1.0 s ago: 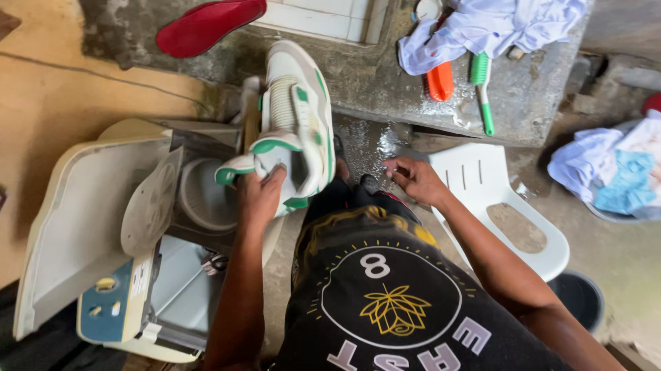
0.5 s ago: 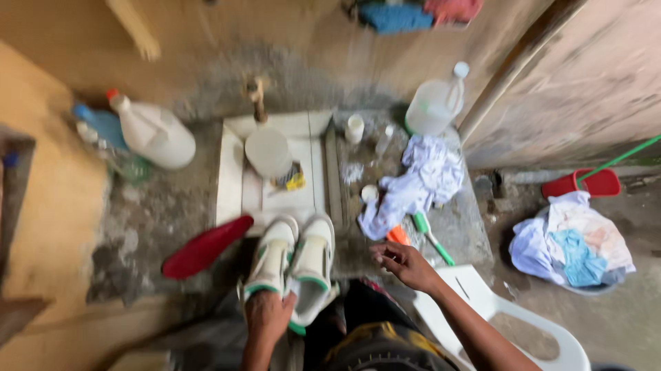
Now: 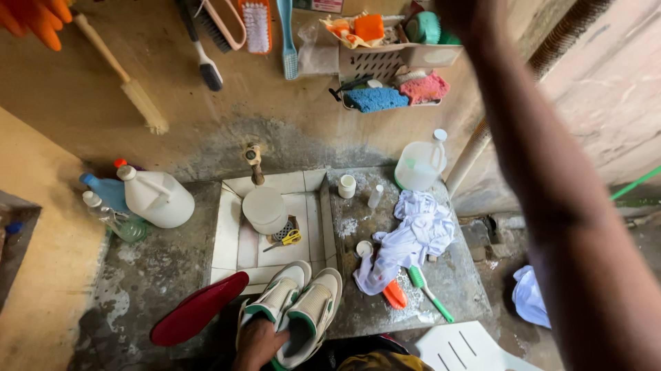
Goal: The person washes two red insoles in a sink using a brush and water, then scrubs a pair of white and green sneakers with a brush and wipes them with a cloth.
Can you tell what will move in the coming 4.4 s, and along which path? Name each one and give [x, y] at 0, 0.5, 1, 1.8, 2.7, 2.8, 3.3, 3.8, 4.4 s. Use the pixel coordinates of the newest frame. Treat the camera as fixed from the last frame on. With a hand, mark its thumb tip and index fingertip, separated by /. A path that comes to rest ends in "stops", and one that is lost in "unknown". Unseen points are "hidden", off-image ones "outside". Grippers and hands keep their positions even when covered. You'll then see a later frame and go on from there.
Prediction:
white and green sneaker: [275, 299] [275, 301] [252, 333] [255, 328] [251, 329] [246, 329] [236, 332] [239, 328] [274, 332]
white and green sneaker: [310, 314] [314, 312] [296, 344] [296, 344] [285, 332] [283, 333] [285, 332] [297, 321] [328, 298]
left hand: [286, 334]/[271, 338] [284, 335]/[273, 326] [222, 368]/[213, 362] [225, 365]/[208, 365] [230, 359]/[209, 359] [220, 361]/[199, 358] outside outside outside
right hand: [422, 9]/[417, 20] [319, 58]/[313, 58] [297, 237]/[286, 235] [225, 346]/[224, 344] outside/[253, 368] outside/[251, 370] [239, 361]/outside [251, 347]/[256, 363] outside/[317, 366]

